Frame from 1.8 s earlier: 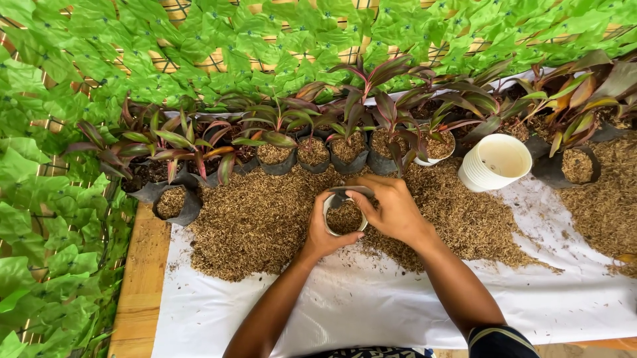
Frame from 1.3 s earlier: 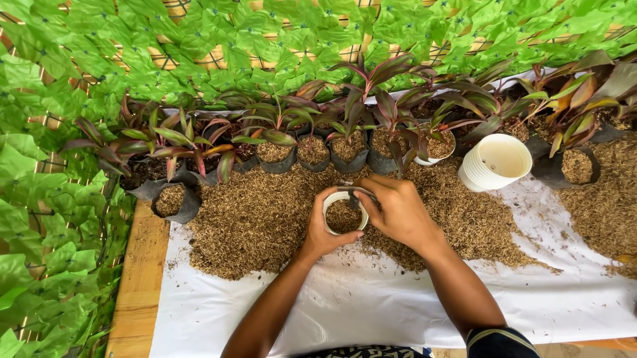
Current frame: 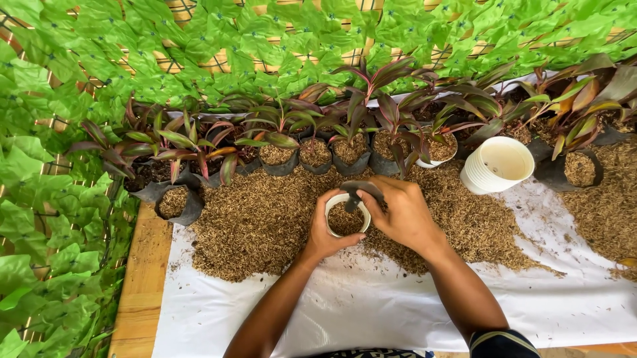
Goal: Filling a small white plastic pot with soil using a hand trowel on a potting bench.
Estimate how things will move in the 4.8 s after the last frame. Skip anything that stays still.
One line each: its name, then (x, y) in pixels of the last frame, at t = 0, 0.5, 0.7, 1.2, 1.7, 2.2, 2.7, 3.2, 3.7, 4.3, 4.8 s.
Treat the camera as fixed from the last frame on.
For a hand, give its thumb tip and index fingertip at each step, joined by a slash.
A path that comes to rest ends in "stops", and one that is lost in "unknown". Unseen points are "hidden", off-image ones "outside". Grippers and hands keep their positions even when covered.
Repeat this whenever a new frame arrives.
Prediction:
small dark hand trowel: (358, 192) (354, 199) (353, 195) (355, 192) (352, 200) (343, 206) (343, 204) (343, 197) (351, 192) (357, 194) (354, 198)
right hand: (360, 195)/(355, 190) (355, 201)/(349, 195) (354, 200)/(349, 193) (353, 193)/(351, 187) (354, 201)/(348, 197) (342, 208)/(335, 205) (340, 205)/(333, 201) (343, 198)/(337, 195) (351, 193)/(348, 189) (358, 195)/(355, 192) (355, 202)/(350, 195)

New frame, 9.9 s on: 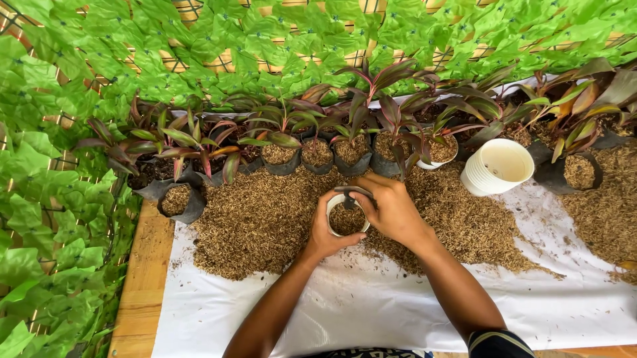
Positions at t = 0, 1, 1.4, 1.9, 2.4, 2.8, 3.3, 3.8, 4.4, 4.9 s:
small dark hand trowel: (351, 193) (351, 200) (344, 209) (354, 202) (359, 190) (358, 189) (353, 194) (356, 193) (357, 191) (352, 197)
right hand: (352, 193)/(348, 190) (353, 203)/(345, 198) (348, 210)/(340, 207) (355, 205)/(348, 201) (360, 196)/(356, 191) (356, 192)/(352, 190) (348, 198)/(341, 193) (357, 197)/(348, 192) (359, 195)/(354, 190) (354, 201)/(347, 195)

